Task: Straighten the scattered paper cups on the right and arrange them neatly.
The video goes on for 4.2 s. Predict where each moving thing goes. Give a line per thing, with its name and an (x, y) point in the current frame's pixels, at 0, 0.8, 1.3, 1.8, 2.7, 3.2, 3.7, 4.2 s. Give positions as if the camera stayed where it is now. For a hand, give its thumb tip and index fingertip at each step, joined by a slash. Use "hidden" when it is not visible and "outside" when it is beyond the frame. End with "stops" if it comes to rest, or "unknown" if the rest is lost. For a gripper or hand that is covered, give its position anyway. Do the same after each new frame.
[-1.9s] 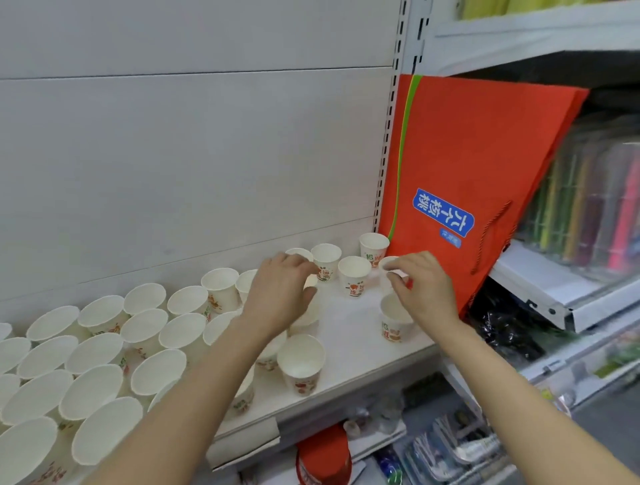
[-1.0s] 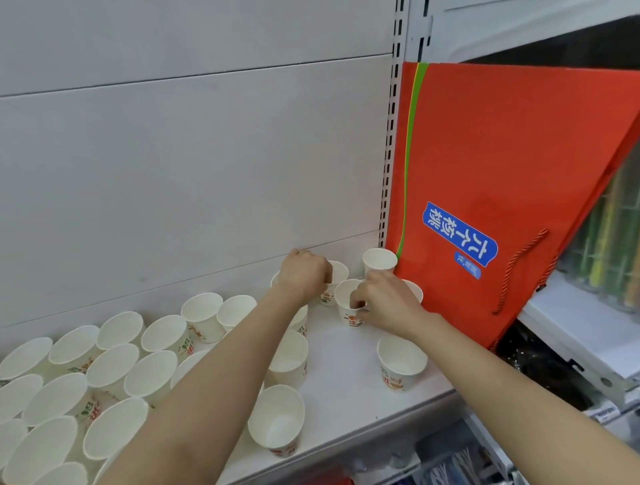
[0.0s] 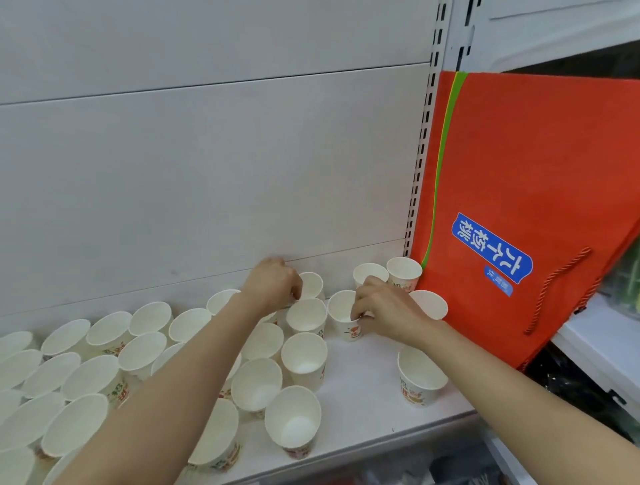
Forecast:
white printed paper cup: (345, 314) (339, 297) (346, 295) (346, 295) (344, 294) stops
white printed paper cup: (429, 306) (429, 306) (419, 310) (410, 305) (416, 298) stops
white printed paper cup: (421, 376) (421, 376) (421, 376) (421, 376) (420, 373) (422, 363) (425, 335) (424, 336)
white printed paper cup: (310, 287) (301, 291) (294, 296) stops
white printed paper cup: (307, 317) (307, 317) (332, 329) (380, 314) stops
white printed paper cup: (304, 359) (304, 359) (304, 359) (304, 359) (304, 359) (309, 368) (346, 358) hidden
left hand: (290, 290)/(300, 292) (290, 288)/(303, 281) (323, 307)/(322, 307) (368, 309)/(369, 311) (335, 293)/(337, 290) (326, 351)/(316, 348) (339, 358)/(338, 356) (388, 343)/(377, 333)
right hand: (363, 321)/(356, 320) (359, 296)/(346, 293) (414, 319)/(418, 313) (430, 308)/(421, 308) (407, 396)/(412, 377) (435, 379)/(435, 377) (419, 355)/(430, 343) (435, 336)/(434, 332)

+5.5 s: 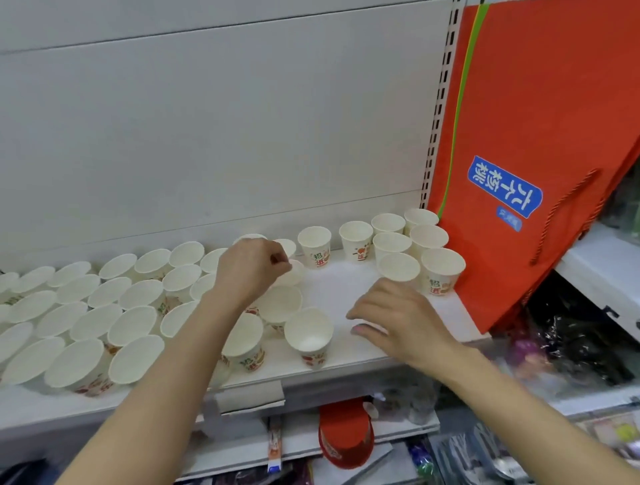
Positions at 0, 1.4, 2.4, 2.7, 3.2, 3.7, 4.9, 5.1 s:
white printed paper cup: (309, 336) (352, 263) (355, 255) stops
white printed paper cup: (290, 273) (321, 268) (316, 261) stops
white printed paper cup: (279, 307) (279, 307) (340, 297) (351, 303) (355, 296) (352, 286) stops
white printed paper cup: (244, 342) (244, 342) (244, 342) (244, 342) (244, 342) (244, 342) (451, 309) (453, 313)
white printed paper cup: hidden (246, 291) (305, 300) (318, 305) (320, 300) (313, 297) stops
white printed paper cup: hidden (189, 351) (189, 351) (189, 351) (189, 351) (196, 358) (389, 310) (393, 313)
left hand: (285, 263)/(284, 265) (313, 269)/(319, 264) (306, 283)/(305, 284) (318, 308)/(318, 289) (317, 297)/(322, 292) (187, 354)/(178, 344) (378, 321)/(370, 314) (384, 324)/(381, 315)
right hand: (351, 324)/(353, 314) (370, 260)/(361, 261) (355, 304)/(355, 300) (368, 310)/(365, 301) (369, 300)/(371, 301) (282, 352)/(281, 348) (459, 322)/(462, 317) (467, 325)/(463, 317)

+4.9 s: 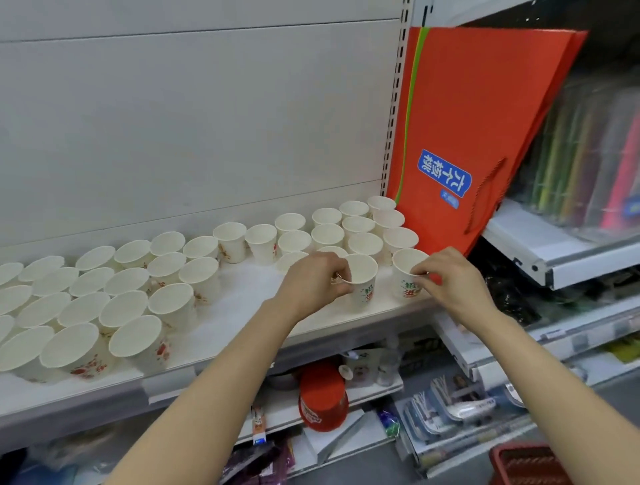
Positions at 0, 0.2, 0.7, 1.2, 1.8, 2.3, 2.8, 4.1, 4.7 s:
white printed paper cup: (359, 278) (362, 282) (371, 279) (383, 278) (387, 271) stops
white printed paper cup: (201, 249) (201, 249) (201, 249) (201, 249) (201, 249) (201, 249) (201, 249) (244, 265) (259, 260)
white printed paper cup: (200, 279) (200, 279) (200, 279) (200, 279) (200, 279) (200, 279) (200, 279) (212, 271) (228, 265)
left hand: (352, 285)/(345, 281) (356, 289)/(353, 282) (380, 283)/(375, 281) (387, 286)/(383, 275) (203, 243)/(210, 243) (228, 241)/(227, 243) (192, 237)/(198, 234) (222, 275)/(215, 263) (221, 266)/(223, 265)
right hand: (415, 282)/(416, 277) (421, 285)/(418, 278) (420, 281)/(418, 277) (419, 281)/(421, 271) (286, 234)/(282, 232) (261, 242)/(263, 241) (250, 242)/(248, 231) (245, 272)/(249, 257) (270, 260)/(267, 260)

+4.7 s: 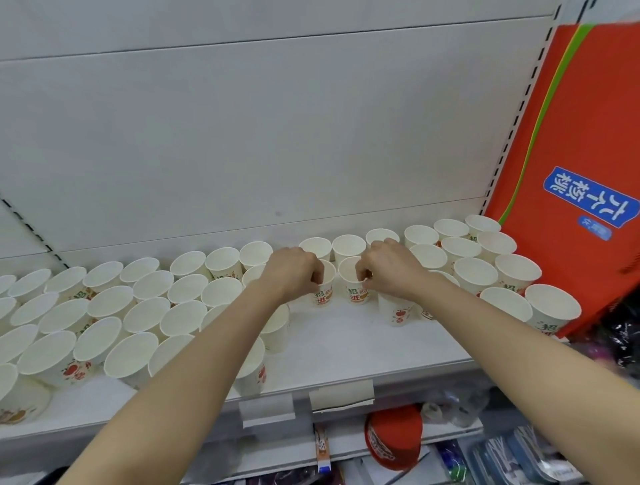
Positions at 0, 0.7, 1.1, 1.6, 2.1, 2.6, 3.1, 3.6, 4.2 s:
white printed paper cup: (276, 326) (276, 326) (272, 323) (358, 322) (373, 334) (456, 327) (453, 331) (461, 329) (467, 324)
white printed paper cup: (251, 367) (247, 362) (248, 348) (303, 338) (322, 333) (378, 332) (399, 333) (411, 329) hidden
left hand: (314, 283)/(316, 281) (256, 357)/(244, 351) (239, 367)/(238, 367) (306, 348)/(307, 348) (309, 350)/(315, 340) (372, 364)/(368, 352) (427, 367)/(405, 334) (429, 344)/(420, 337) (274, 329)/(269, 319)
right hand: (366, 281)/(364, 281) (316, 314)/(317, 311) (293, 322)/(287, 319) (350, 342)/(355, 335) (390, 338)/(382, 329) (462, 338)/(462, 332) (474, 347)/(467, 328) (481, 337)/(482, 335) (382, 343)/(384, 339)

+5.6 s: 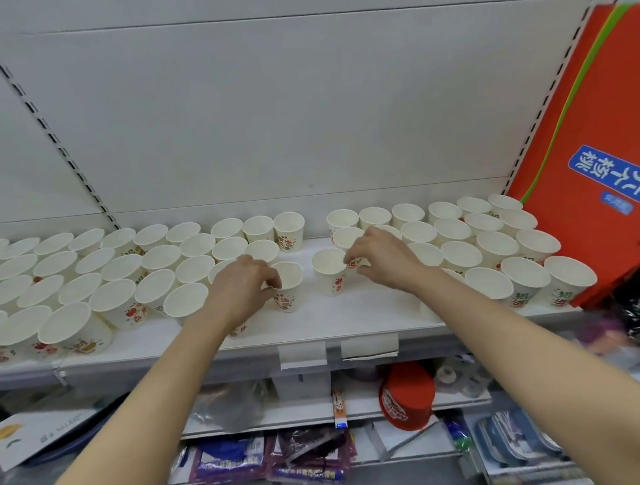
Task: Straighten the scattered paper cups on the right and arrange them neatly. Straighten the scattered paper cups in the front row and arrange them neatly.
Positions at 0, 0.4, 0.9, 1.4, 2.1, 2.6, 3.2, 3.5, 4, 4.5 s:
white printed paper cup: (330, 270) (364, 272) (391, 275) (385, 265) (391, 264) stops
white printed paper cup: (286, 285) (329, 289) (353, 277) (349, 270) stops
white printed paper cup: (234, 322) (234, 322) (234, 322) (234, 322) (223, 310) (278, 304) (405, 300) (406, 301) (404, 300) (396, 290)
white printed paper cup: (187, 303) (187, 303) (187, 303) (187, 303) (194, 303) (219, 303) (366, 298) (365, 301) stops
left hand: (276, 288)/(279, 285) (324, 285)/(324, 285) (352, 284)/(352, 276) (328, 287)/(328, 277) (194, 322)/(189, 310) (217, 307)/(218, 303) (371, 300)/(372, 296) (372, 307)/(371, 296) (369, 306)/(367, 300) (259, 251)/(263, 250)
right hand: (356, 266)/(345, 260) (373, 270)/(373, 270) (395, 278)/(396, 277) (382, 278)/(383, 274) (233, 328)/(236, 305) (281, 313)/(285, 308) (410, 308)/(411, 302) (413, 309)/(409, 302) (408, 310)/(408, 304) (336, 248)/(336, 250)

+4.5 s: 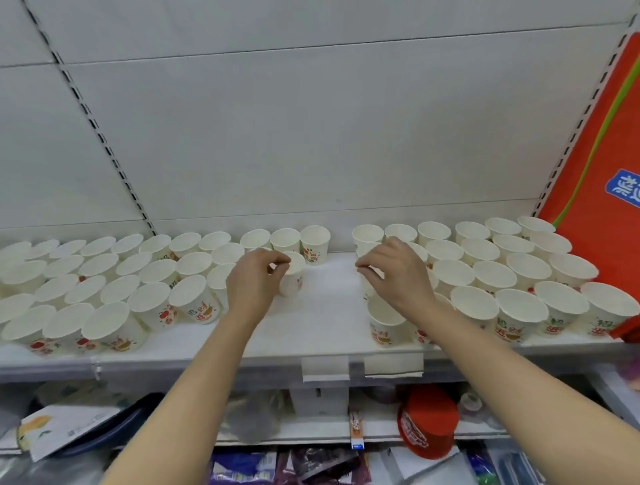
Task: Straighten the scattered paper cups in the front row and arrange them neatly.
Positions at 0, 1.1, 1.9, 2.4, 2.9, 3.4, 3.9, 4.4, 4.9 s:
white printed paper cup: (315, 243) (325, 240) (328, 235) (328, 235) (328, 235) (333, 236) stops
white printed paper cup: (285, 240) (302, 241) (302, 237) (302, 237) (302, 237) (310, 237) (303, 238) stops
white printed paper cup: (291, 272) (291, 272) (299, 258) (333, 261) stops
white printed paper cup: (257, 287) (257, 287) (267, 288) (298, 267) stops
white printed paper cup: (257, 259) (257, 259) (257, 259) (257, 259) (257, 259) (257, 259) (257, 259) (264, 264) (313, 297)
white printed paper cup: (221, 281) (221, 281) (221, 281) (221, 281) (221, 281) (221, 281) (232, 283) (233, 282) (277, 307)
left hand: (287, 263)/(291, 262) (297, 240)/(301, 239) (269, 291)/(266, 291) (299, 268)/(299, 268) (300, 239)/(300, 233) (313, 242)/(311, 241) (233, 282)/(229, 274) (217, 288)/(215, 286) (269, 314)/(259, 305)
right hand: (363, 263)/(363, 266) (339, 250)/(333, 248) (304, 270)/(301, 267) (343, 259)/(338, 261) (335, 240)/(336, 240) (336, 238)/(338, 244) (293, 254)/(291, 259) (272, 266)/(266, 266) (314, 307)/(314, 302)

